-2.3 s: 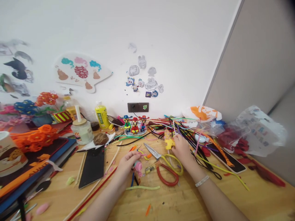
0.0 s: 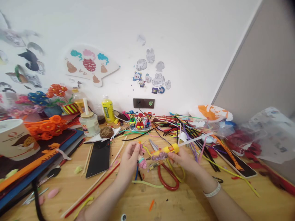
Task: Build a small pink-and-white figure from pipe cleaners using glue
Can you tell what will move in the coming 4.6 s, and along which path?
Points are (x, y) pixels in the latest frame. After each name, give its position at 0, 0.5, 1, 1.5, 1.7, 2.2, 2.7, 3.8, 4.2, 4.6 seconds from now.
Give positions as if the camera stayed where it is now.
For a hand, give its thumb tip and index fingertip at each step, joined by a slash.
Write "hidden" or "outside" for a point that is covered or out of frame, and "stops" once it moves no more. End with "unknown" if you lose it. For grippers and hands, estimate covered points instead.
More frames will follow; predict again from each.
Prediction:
yellow hot glue gun: (168, 150) (171, 148) (177, 150) stops
pink-and-white pipe cleaner figure: (142, 163) (146, 167) (151, 174) (152, 162) (156, 161) (161, 161) (161, 161) (162, 162) (162, 165) (162, 164)
left hand: (141, 144)/(141, 148) (149, 148)/(146, 154) (156, 155)/(153, 162) (149, 158)/(148, 155) (154, 157)/(151, 154) (161, 162)/(155, 157) (161, 166)/(157, 160) (160, 161)/(155, 159) stops
right hand: (167, 153)/(169, 159) (175, 148)/(170, 143) (156, 156)/(157, 158) (169, 142)/(168, 140) (170, 141)/(169, 141) (167, 146)/(166, 143) (166, 150)/(163, 148) (164, 152)/(161, 151) (163, 155)/(160, 155) (164, 155)/(161, 154)

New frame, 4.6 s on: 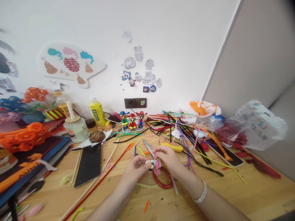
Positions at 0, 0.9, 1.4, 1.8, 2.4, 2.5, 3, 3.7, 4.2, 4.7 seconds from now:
pink-and-white pipe cleaner figure: (155, 165) (147, 153) (148, 153) (148, 154) (149, 154) (149, 154) (149, 156) stops
left hand: (153, 162)/(148, 162) (144, 155)/(141, 150) (145, 157)/(139, 151) (139, 150)/(140, 150) (141, 151)/(140, 156) (141, 152)/(141, 156) (142, 153)/(142, 159) stops
right hand: (157, 155)/(154, 154) (161, 142)/(159, 144) (146, 160)/(145, 153) (147, 158)/(146, 151) (147, 159)/(145, 157) (148, 159)/(146, 159) (150, 160)/(146, 160) (150, 160)/(146, 162) (149, 160)/(146, 162) (147, 161)/(144, 161)

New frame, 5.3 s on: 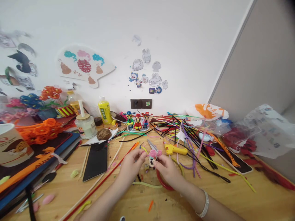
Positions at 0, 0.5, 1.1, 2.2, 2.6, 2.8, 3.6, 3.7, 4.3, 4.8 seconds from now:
left hand: (147, 153)/(145, 160) (147, 153)/(146, 159) (147, 154)/(147, 160) (152, 155)/(151, 159) (157, 159)/(154, 163) (157, 160)/(153, 166) (158, 160)/(156, 165) (157, 160)/(156, 166) (158, 160)/(156, 165) (157, 159)/(154, 165)
right hand: (152, 161)/(149, 161) (153, 160)/(149, 160) (152, 162)/(149, 163) (154, 157)/(149, 155) (157, 152)/(154, 160) (160, 149)/(156, 153) (159, 151)/(157, 158) (159, 150)/(157, 156) (160, 151)/(159, 153) (159, 154)/(157, 155)

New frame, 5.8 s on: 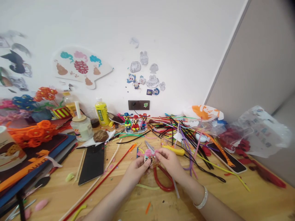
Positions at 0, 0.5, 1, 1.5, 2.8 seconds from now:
left hand: (153, 159)/(152, 166) (152, 159)/(148, 157) (150, 157)/(148, 154) (147, 154)/(144, 158) (146, 155)/(143, 161)
right hand: (155, 153)/(155, 158) (150, 160)/(149, 157) (151, 159)/(147, 157) (153, 157)/(149, 155) (151, 160)/(147, 155)

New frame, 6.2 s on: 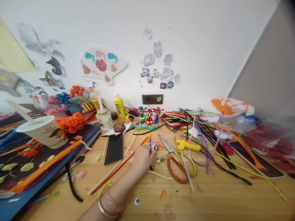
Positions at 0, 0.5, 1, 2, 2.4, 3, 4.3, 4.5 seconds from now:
black pipe cleaner: (147, 133) (147, 133) (147, 133) hidden hidden (143, 146) (142, 153) (142, 153)
left hand: (156, 150)/(154, 153) (148, 141)/(144, 144) (140, 135)/(139, 132) (140, 118)/(139, 118) (122, 111)/(121, 108) (162, 149)/(166, 146) (165, 151)/(166, 159) (164, 152)/(166, 162)

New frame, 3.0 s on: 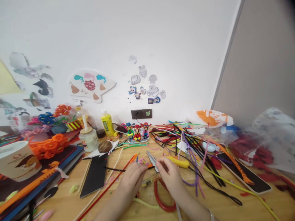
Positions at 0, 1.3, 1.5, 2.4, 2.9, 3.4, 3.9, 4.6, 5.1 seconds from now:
black pipe cleaner: (124, 170) (123, 180) (123, 180) (123, 182) (123, 181) (123, 181) (117, 181) (113, 180) (114, 179)
translucent yellow lighter: (147, 182) (147, 182) (147, 182) (147, 182) (147, 182) (147, 182) (147, 182) (156, 162) (158, 173)
left hand: (146, 172)/(151, 168) (148, 174)/(150, 184) (148, 176)/(150, 188) (150, 175)/(153, 185) (151, 177)/(155, 183) (147, 173)/(152, 176) (142, 169)/(148, 165) (139, 167)/(141, 162) (141, 169)/(144, 165)
right hand: (157, 163)/(156, 167) (152, 176)/(152, 175) (153, 174)/(153, 176) (151, 176)/(151, 174) (152, 173)/(154, 175) (153, 173)/(152, 169) (155, 181)/(150, 178) (157, 165)/(156, 166) (158, 168)/(164, 177)

